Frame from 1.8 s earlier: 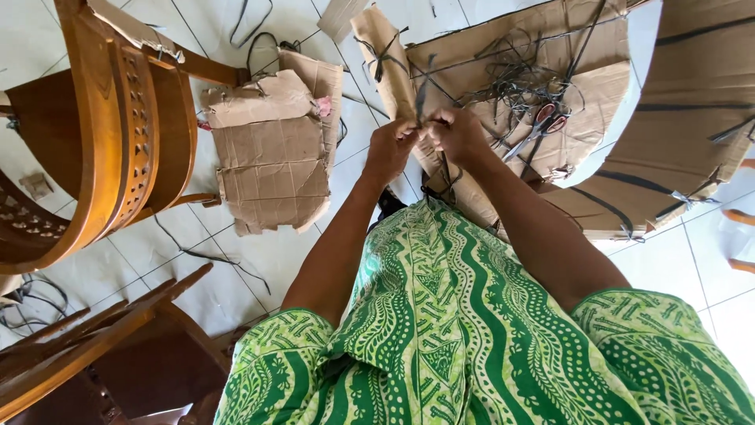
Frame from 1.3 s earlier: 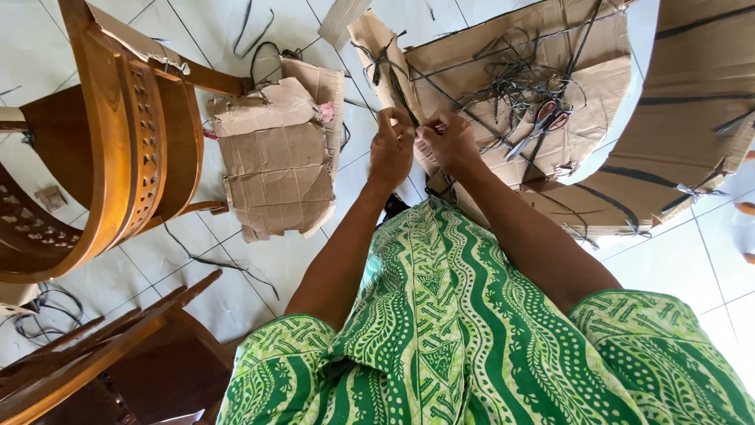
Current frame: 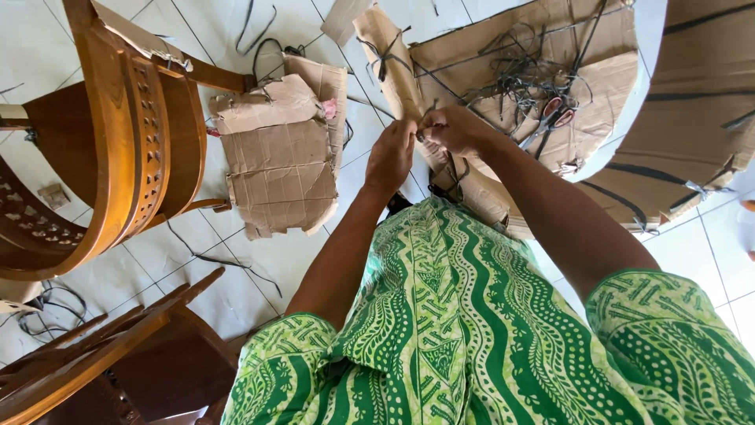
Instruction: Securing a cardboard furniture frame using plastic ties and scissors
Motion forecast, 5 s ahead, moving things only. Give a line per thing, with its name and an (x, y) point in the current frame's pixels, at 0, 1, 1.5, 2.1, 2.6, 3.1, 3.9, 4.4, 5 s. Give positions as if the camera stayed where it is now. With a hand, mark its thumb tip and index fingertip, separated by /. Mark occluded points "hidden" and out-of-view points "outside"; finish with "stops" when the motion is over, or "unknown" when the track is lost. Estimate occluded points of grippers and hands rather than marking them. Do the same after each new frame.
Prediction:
left hand: (412, 135)/(415, 124) (411, 137)/(410, 142) (408, 152)/(406, 153) (348, 271)/(343, 272) (389, 238)/(383, 236) (394, 263)/(394, 257) (421, 214)/(406, 206) (440, 159)/(424, 161) (446, 158)/(429, 156)
right hand: (424, 134)/(425, 137) (424, 134)/(421, 133) (431, 121)/(434, 124) (461, 189)/(462, 166) (456, 192)/(466, 167) (474, 188)/(488, 166) (489, 201)/(489, 189) (516, 161)/(510, 153) (513, 129)/(507, 127)

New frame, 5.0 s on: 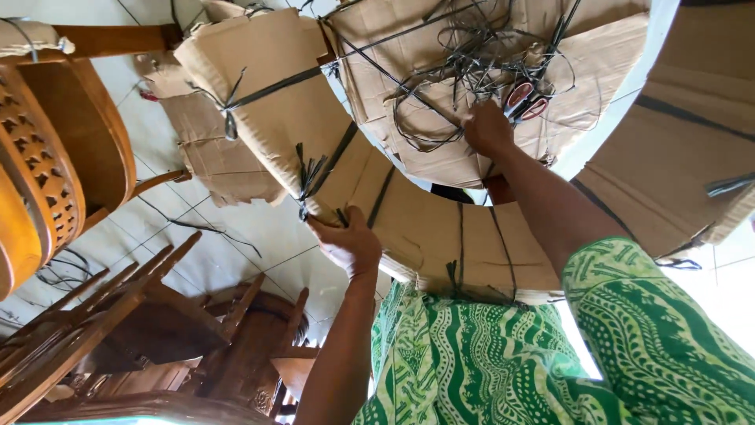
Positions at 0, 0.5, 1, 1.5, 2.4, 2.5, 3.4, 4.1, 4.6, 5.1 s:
long black plastic tie: hidden (473, 75) (688, 201) outside outside outside outside (580, 367) outside outside
left hand: (349, 209)/(328, 206) (348, 213)/(323, 207) (342, 201)/(321, 202) (397, 285)/(371, 262) (366, 366)/(372, 368) (322, 371)/(326, 379) (256, 415)/outside (318, 340)/(312, 319) outside outside
right hand: (471, 121)/(467, 115) (477, 88)/(473, 89) outside/(733, 191) outside outside outside outside outside outside outside

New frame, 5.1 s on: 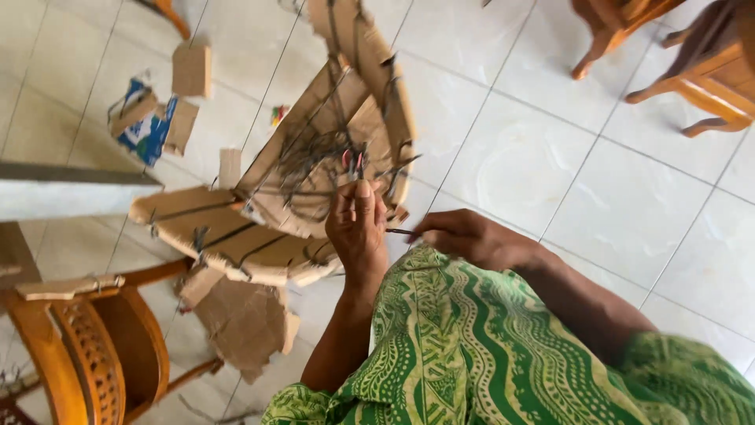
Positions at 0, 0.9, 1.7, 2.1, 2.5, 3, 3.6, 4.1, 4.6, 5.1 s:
long black plastic tie: (400, 231) outside outside outside outside (286, 12) (338, 53) (378, 75) (345, 78) (363, 74)
left hand: (363, 186)/(377, 188) outside outside outside (281, 62)/(305, 54) (302, 19)/(306, 23) (385, 50)/(388, 37) (403, 47)/(402, 46) (375, 70)/(371, 65) (428, 3)/outside
right hand: (424, 238)/(410, 245) outside/(672, 13) outside outside outside (280, 1)/(274, 33) (286, 64)/(290, 63) (362, 99)/(348, 92) (352, 94)/(345, 91) (317, 77)/(319, 77)

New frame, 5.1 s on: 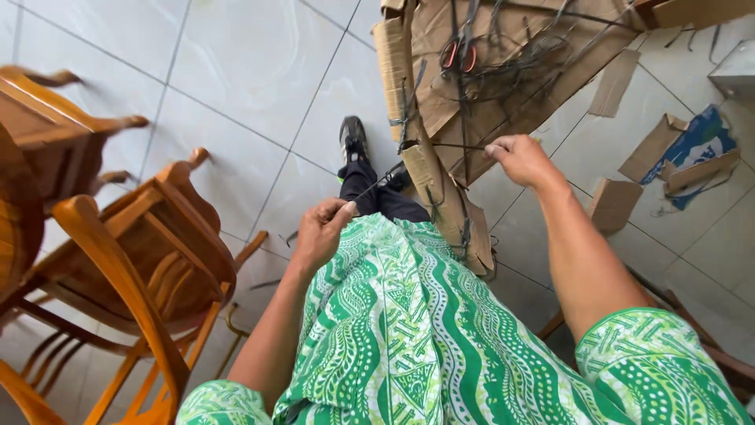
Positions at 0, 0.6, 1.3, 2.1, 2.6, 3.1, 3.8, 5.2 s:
long black plastic tie: (434, 146) (458, 193) (455, 187) (461, 173) (426, 169) (416, 170) (415, 184) (436, 177)
left hand: (352, 207)/(356, 212) (452, 198)/(459, 183) (447, 179)/(451, 176) (430, 165)/(427, 173) (427, 164)/(424, 174) (423, 151)/(410, 172) (403, 174)/(405, 167) (408, 161)/(406, 177)
right hand: (491, 153)/(487, 156) (472, 196)/(472, 206) (464, 168)/(465, 181) (518, 161)/(508, 178) (436, 180)/(434, 158) (427, 181)/(421, 176) (423, 186)/(422, 190) (472, 159)/(476, 171)

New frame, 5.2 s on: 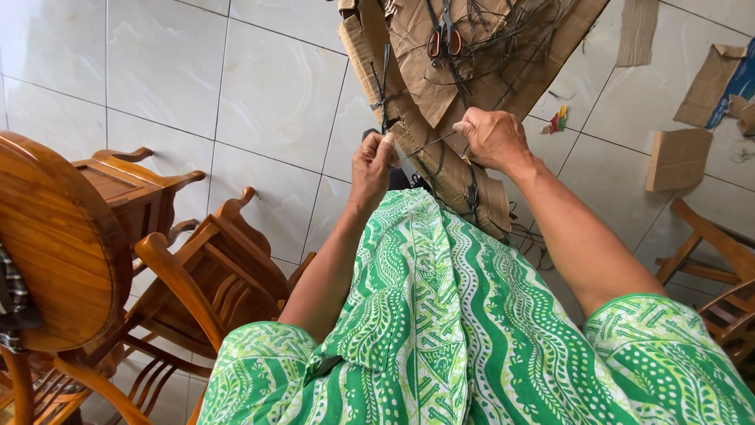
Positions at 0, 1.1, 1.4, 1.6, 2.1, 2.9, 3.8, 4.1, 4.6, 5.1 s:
long black plastic tie: (425, 146) (429, 144) (442, 139) (442, 138) (428, 139) (413, 136) (406, 127) (406, 138) (406, 142) (412, 142)
left hand: (390, 135)/(393, 151) (405, 161)/(404, 164) (426, 138)/(428, 133) (425, 148)/(430, 130) (423, 140)/(421, 143) (411, 127)/(406, 128) (404, 144)/(399, 126) (403, 144)/(399, 131) (413, 151)/(405, 140) (396, 158)/(392, 162)
right hand: (458, 123)/(467, 134) (471, 129)/(477, 136) (471, 124)/(476, 134) (465, 122)/(473, 133) (456, 87)/(453, 58) (416, 137)/(418, 126) (415, 138)/(420, 145) (415, 140)/(413, 144) (411, 142)/(405, 142) (433, 129)/(434, 137)

